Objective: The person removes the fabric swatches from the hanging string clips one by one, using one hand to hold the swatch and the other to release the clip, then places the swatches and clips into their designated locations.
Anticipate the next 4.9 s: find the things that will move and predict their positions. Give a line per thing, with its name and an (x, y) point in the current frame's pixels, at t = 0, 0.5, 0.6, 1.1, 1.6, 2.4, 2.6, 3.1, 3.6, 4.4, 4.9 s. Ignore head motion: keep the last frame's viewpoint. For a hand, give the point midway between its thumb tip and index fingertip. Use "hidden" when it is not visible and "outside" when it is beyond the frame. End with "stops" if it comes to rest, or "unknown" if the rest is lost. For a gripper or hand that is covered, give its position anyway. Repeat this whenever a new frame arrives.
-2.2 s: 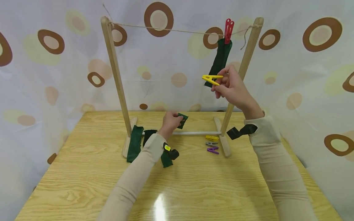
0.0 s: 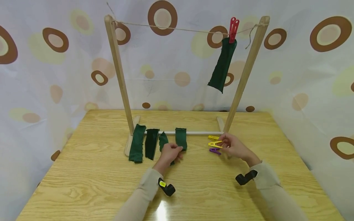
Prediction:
yellow clothespin: (215, 144) (214, 152) stops
left hand: (185, 146) (185, 148) (184, 148) (183, 148) (182, 146) (185, 141) (185, 139) (187, 132) (194, 127) (207, 100) (211, 88)
right hand: (222, 144) (220, 151) (220, 152) (220, 153) (221, 153) (224, 136) (224, 131) (230, 118) (233, 105) (241, 71) (247, 36)

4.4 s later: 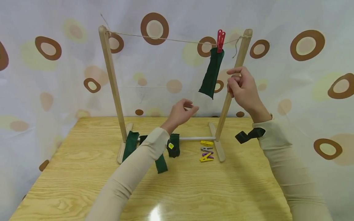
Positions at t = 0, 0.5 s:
left hand: (198, 106) (202, 94)
right hand: (229, 78) (232, 47)

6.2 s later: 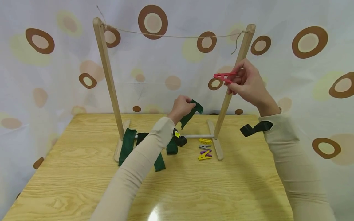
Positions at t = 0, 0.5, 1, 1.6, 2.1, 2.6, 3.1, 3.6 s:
red clothespin: (225, 77) (216, 98) (215, 109) (211, 124) (209, 136) (207, 145) (207, 148) (208, 150)
dark green fabric swatch: (191, 111) (191, 120) (191, 125) (191, 135) (188, 140) (186, 143) stops
left hand: (198, 104) (196, 111) (194, 119) (191, 131) (189, 142) (189, 149) (189, 152) (184, 155)
right hand: (231, 80) (223, 100) (221, 110) (218, 124) (215, 136) (213, 145) (214, 148) (214, 150)

